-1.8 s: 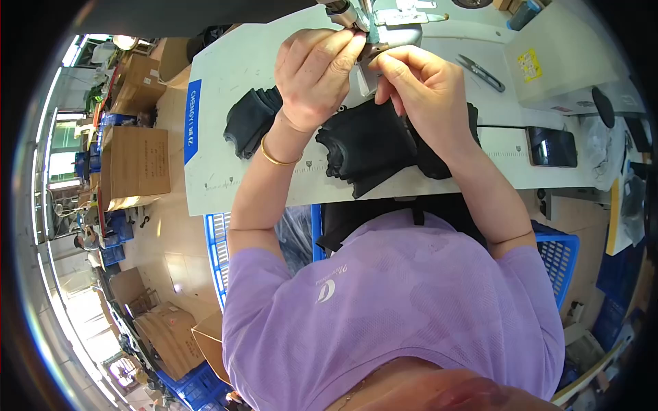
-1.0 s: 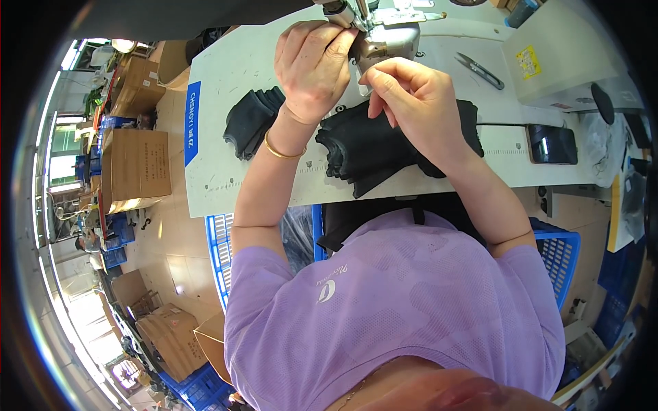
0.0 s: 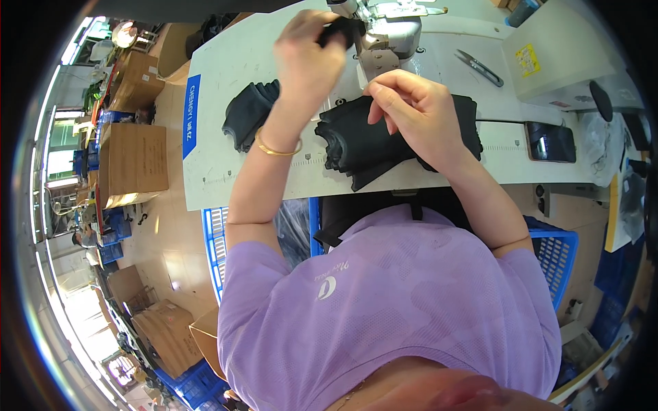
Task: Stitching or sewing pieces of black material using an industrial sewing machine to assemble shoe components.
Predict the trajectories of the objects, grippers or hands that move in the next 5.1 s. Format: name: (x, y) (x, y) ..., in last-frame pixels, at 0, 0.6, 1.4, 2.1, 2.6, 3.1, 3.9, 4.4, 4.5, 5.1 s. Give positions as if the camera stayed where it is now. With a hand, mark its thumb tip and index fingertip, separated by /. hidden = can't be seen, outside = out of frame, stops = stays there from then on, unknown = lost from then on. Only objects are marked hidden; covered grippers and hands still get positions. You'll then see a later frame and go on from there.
black stitched shoe piece: (340, 31) (325, 116) (241, 114) stops
black fabric shoe panel: (365, 137) (365, 137) (370, 129) (359, 122) (396, 132) (408, 127) (408, 124) (388, 112) (388, 112) (382, 105)
rounded black fabric piece: (461, 129) (461, 129) (440, 125) (448, 100) (450, 119) (443, 137) hidden hidden hidden hidden
left hand: (337, 33)/(338, 20) (287, 108)/(299, 107) (393, 114)/(377, 90) (388, 122)/(392, 111) (392, 124)/(391, 110) (400, 106)/(393, 98) (405, 99)/(404, 87) (376, 72)/(375, 64) (375, 73)/(374, 62) (368, 67)/(365, 55)
right hand: (375, 92)/(368, 103) (371, 102)/(365, 88) (460, 118)/(478, 98) (487, 101)/(487, 92) (471, 105)/(472, 97) (435, 104)/(427, 92) (423, 104)/(419, 93) (423, 113)/(420, 108) stops

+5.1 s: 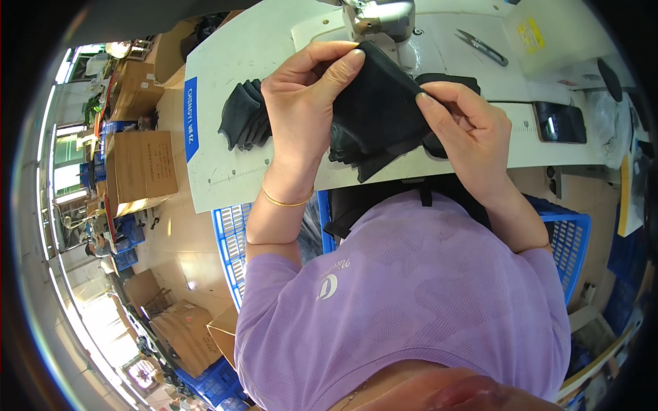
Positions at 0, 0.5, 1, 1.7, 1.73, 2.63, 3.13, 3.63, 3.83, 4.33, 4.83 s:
black fabric shoe panel: (374, 99) (355, 72) (348, 64) (347, 64) (347, 63) (343, 62) (341, 62) (337, 56) (335, 52) (331, 47) (327, 41)
left hand: (360, 57)/(355, 45) (345, 25)/(345, 18) (346, 15)/(343, 11) (346, 13)/(329, 14) (345, 14)/(328, 14) (346, 28)/(346, 14) (337, 27)/(337, 18) (343, 23)/outside (341, 16)/outside (334, 12)/outside outside
right hand: (424, 101)/(419, 95) (406, 72)/(395, 71) (400, 67)/(388, 70) (400, 66)/(387, 70) (399, 66)/(386, 69) (399, 82)/(386, 86) (402, 80)/(385, 83) (397, 74)/(379, 78) (393, 69)/(375, 74) (391, 55)/(370, 59) (383, 45)/(366, 50)

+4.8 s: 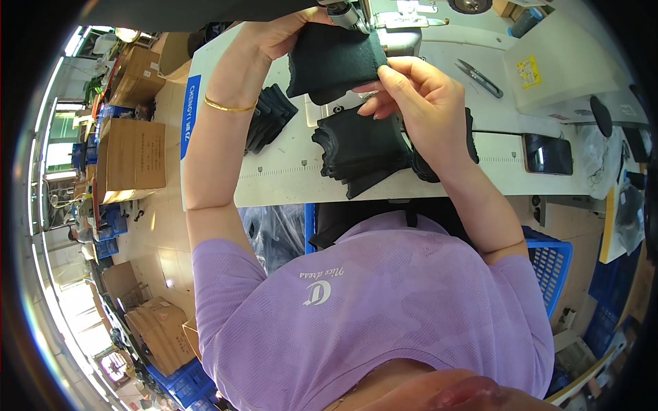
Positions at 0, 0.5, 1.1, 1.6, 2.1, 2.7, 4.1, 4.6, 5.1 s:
black fabric shoe panel: (333, 59) (341, 52) (360, 52) (356, 45) (358, 44) (358, 42) (357, 47) stops
left hand: (337, 14)/outside (328, 16)/outside (361, 74)/(354, 46) (357, 76)/(368, 63) (361, 83)/(372, 64) (353, 79)/(364, 59) (342, 50)/(355, 29) unknown
right hand: (386, 70)/(369, 73) (379, 61)/(364, 65) (387, 71)/(375, 66) (387, 67)/(375, 70) (390, 62)/(378, 72) (386, 63)/(374, 78) (376, 79)/(365, 91) (368, 94)/(359, 107) (365, 116)/(358, 126)

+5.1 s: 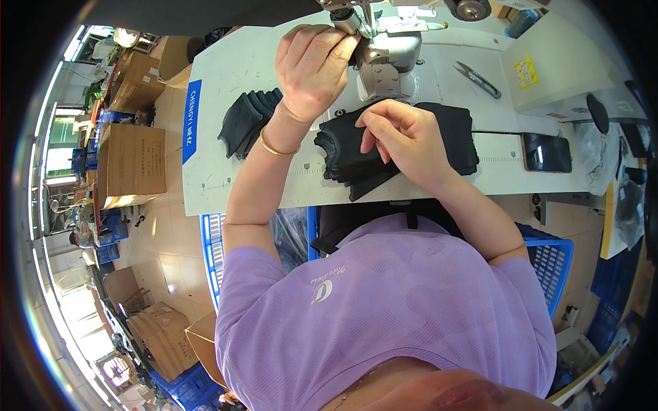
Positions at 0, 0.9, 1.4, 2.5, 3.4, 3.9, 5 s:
black fabric shoe panel: (358, 52) (241, 124) stops
black fabric shoe panel: (361, 147) (361, 147) (375, 133) (395, 143) (394, 140) (391, 139) (358, 93)
rounded black fabric piece: (451, 136) (451, 136) (447, 138) (434, 152) hidden hidden hidden
left hand: (345, 48)/(355, 35) (251, 136)/(244, 114) (393, 126)/(379, 102) (396, 123)/(389, 112) (397, 110)/(398, 96) (392, 107)/(392, 97) (353, 47)/(356, 41)
right hand: (367, 119)/(360, 129) (459, 129)/(478, 113) (460, 135)/(473, 113) (428, 121)/(421, 109) unknown

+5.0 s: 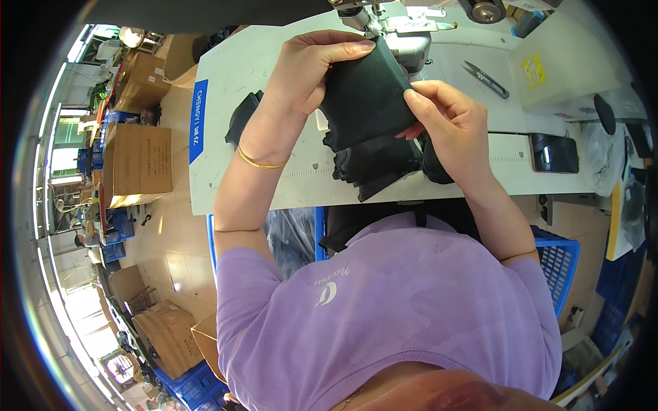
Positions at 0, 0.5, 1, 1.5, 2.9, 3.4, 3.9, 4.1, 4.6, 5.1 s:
black fabric shoe panel: (368, 92) (365, 86) (362, 86) (363, 84) (348, 67) (364, 56) (367, 56) (373, 51) (366, 41) (367, 45)
left hand: (363, 46)/(365, 40) (364, 40)/(365, 32) (359, 39)/(360, 30) (361, 49)/(360, 39) (348, 29)/(335, 29) (345, 26)/(335, 18) (381, 75)/(366, 46) (372, 75)/(375, 52) (364, 71)/(381, 52) (374, 83)/(384, 67)
right hand: (410, 94)/(399, 95) (408, 89)/(397, 90) (406, 88)/(394, 87) (410, 104)/(395, 109) (397, 74)/(383, 80) (393, 68)/(381, 70) (401, 69)/(393, 60) (401, 69)/(392, 60) (398, 71)/(391, 62) (396, 73)/(384, 73)

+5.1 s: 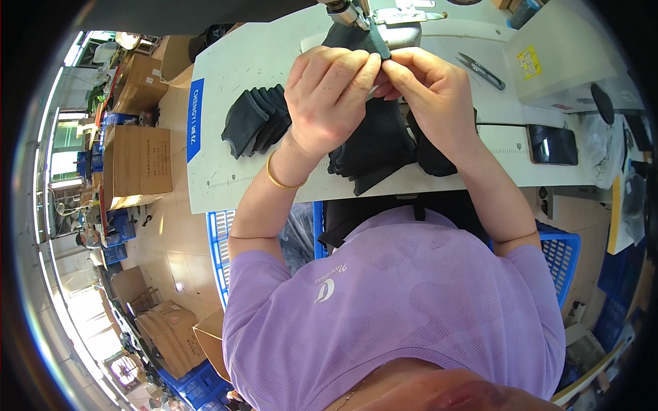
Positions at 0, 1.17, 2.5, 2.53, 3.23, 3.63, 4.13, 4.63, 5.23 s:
black fabric shoe panel: (357, 38) (361, 39) (363, 42) (363, 42) (359, 44) (343, 41) (313, 93) (332, 108) (248, 119)
left hand: (365, 76)/(375, 59) (353, 68)/(371, 55) (346, 48)/(357, 32) (346, 47)/(357, 31) (348, 42)/(356, 29) (344, 35)/(340, 30) (285, 88)/(294, 77) (299, 106)/(305, 95) (243, 136)/(220, 131)
right hand: (387, 65)/(375, 65) (387, 63)/(381, 74) (378, 73)/(368, 84) (379, 73)/(369, 85) (376, 138)/(355, 135) (448, 377)/(440, 407) (388, 377)/(383, 400) (398, 387)/(397, 403) (433, 206)/(412, 164)

